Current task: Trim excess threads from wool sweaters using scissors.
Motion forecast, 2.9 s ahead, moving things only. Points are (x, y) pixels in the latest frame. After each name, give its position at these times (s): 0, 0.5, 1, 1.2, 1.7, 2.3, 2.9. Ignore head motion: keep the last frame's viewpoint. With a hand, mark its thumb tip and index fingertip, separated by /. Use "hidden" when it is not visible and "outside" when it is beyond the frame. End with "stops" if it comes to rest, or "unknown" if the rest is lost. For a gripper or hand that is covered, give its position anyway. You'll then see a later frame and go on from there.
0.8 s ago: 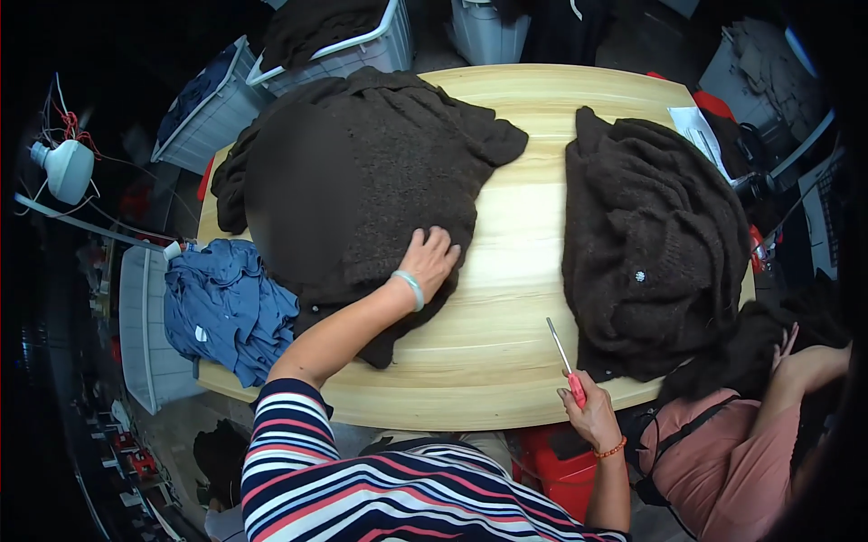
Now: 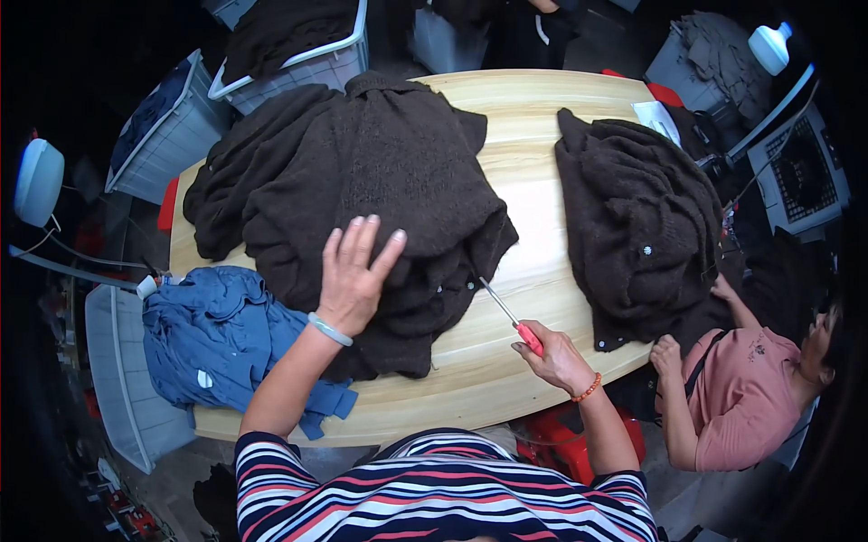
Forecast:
red-handled scissors: (517, 324) (536, 203) (454, 164) (476, 208) (520, 260) (482, 239) (452, 292)
dark brown wool sweater: (400, 196) (402, 208) (428, 258) stops
dark brown wool sweater: hidden hidden (328, 184) (328, 184) (347, 153) stops
left hand: (370, 268)/(395, 232) (359, 254)/(364, 237) (360, 318)/(349, 283) (441, 269)/(441, 225) (383, 171)/(398, 149) (414, 197)/(418, 179) (371, 253)/(390, 229)
right hand: (515, 346)/(520, 325) (515, 208)/(522, 219) (450, 186)/(459, 173) (477, 230)/(482, 211) (521, 280)/(524, 265) (483, 262)/(494, 261) (463, 317)/(470, 309)

